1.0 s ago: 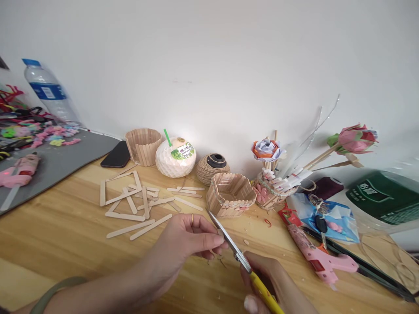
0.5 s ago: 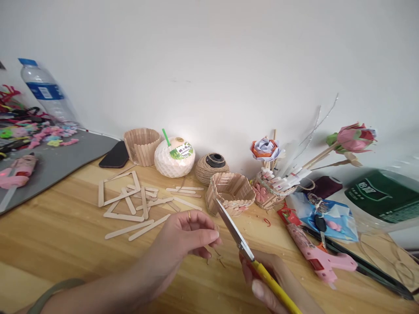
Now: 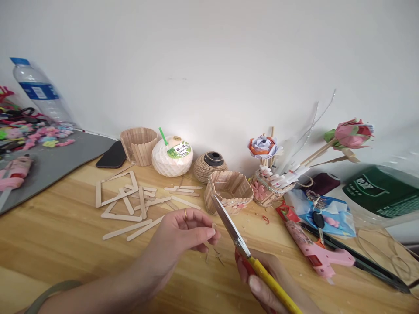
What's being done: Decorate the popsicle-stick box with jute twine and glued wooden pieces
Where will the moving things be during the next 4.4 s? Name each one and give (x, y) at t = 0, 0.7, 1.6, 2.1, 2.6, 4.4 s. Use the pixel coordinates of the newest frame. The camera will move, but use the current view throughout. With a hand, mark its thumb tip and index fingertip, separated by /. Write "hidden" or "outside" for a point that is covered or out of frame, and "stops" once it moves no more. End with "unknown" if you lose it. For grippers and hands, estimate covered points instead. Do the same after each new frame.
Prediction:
scissors with red and yellow handles: (249, 259) (254, 256) (244, 269) (266, 257) (257, 253) hidden
small cut wooden piece: (214, 228) (216, 231) (215, 227) (232, 255) (232, 262) (217, 224)
left hand: (219, 229)/(212, 229) (221, 233)/(215, 231) (217, 226)/(212, 228) (234, 254)/(228, 259) (235, 264)/(229, 265) (216, 221)/(213, 228)
right hand: (248, 278)/(249, 286) (234, 279)/(244, 280) (236, 295)/(231, 271) (232, 258)/(241, 255) (228, 268)/(242, 261) unknown

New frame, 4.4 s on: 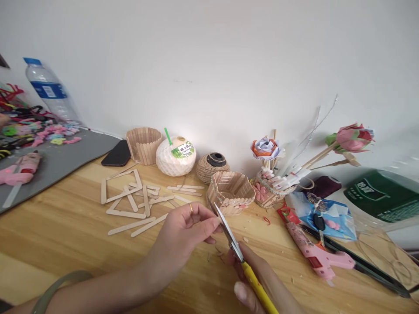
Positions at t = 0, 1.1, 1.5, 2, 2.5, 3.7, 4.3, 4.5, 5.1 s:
scissors with red and yellow handles: hidden (244, 264) (244, 265) (243, 264) (242, 265) (244, 264) (249, 257) (261, 248) (266, 250)
left hand: (220, 219)/(217, 225) (220, 219)/(218, 225) (219, 220)/(217, 225) (217, 222)/(216, 225) (217, 223)/(216, 227) (215, 225)/(214, 229) (217, 219)/(216, 225) (218, 219)/(218, 225) (184, 246)/(191, 258)

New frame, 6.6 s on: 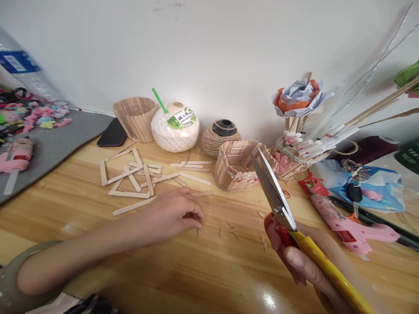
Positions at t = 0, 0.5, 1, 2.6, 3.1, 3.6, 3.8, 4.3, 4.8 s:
scissors with red and yellow handles: (293, 233) (295, 232) (312, 229) hidden outside (404, 204) (414, 215) outside (402, 230)
right hand: (284, 250)/(286, 261) (283, 249)/(285, 259) (300, 240)/(302, 260) unknown

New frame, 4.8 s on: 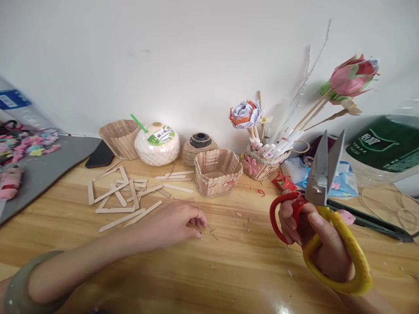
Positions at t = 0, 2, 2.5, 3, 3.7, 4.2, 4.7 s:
scissors with red and yellow handles: (316, 208) hidden hidden hidden (292, 213) (296, 215) (339, 199)
left hand: (198, 233)/(204, 230) (205, 234)/(200, 230) (204, 232)/(201, 225) (177, 175)/(186, 173) (180, 168)/(185, 171) (193, 182)/(195, 177) (225, 232)/(235, 226)

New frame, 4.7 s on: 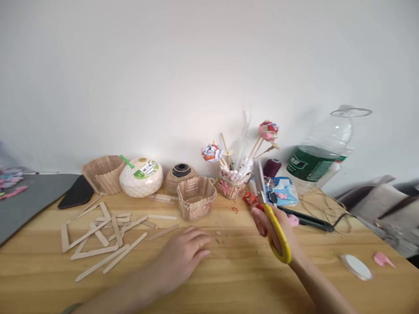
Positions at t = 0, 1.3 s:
scissors with red and yellow handles: (266, 206) (284, 265)
left hand: (205, 248)/(213, 242) (194, 298)/(206, 269)
right hand: (249, 210)/(260, 225) outside

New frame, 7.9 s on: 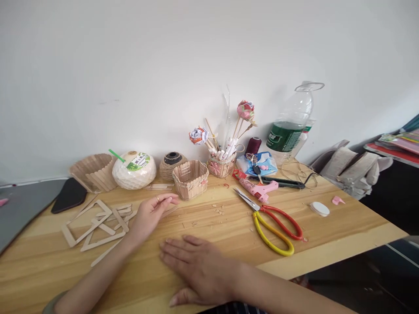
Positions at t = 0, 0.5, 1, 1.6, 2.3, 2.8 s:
tan popsicle stick: hidden (164, 214) (160, 201) (155, 184) (160, 186) (165, 193)
pale popsicle stick: hidden (166, 201) (166, 201) (166, 201) (213, 202) (169, 214)
left hand: (173, 197)/(177, 196) (157, 197)/(164, 195) (156, 206)/(155, 209) (156, 188)/(156, 191) (162, 194)/(167, 198) (168, 196)/(169, 196)
right hand: (167, 307)/(157, 256) (182, 245)/(182, 213) (184, 246)/(188, 210) (202, 226)/(209, 209) (218, 221)/(217, 207) (143, 262)/(146, 229)

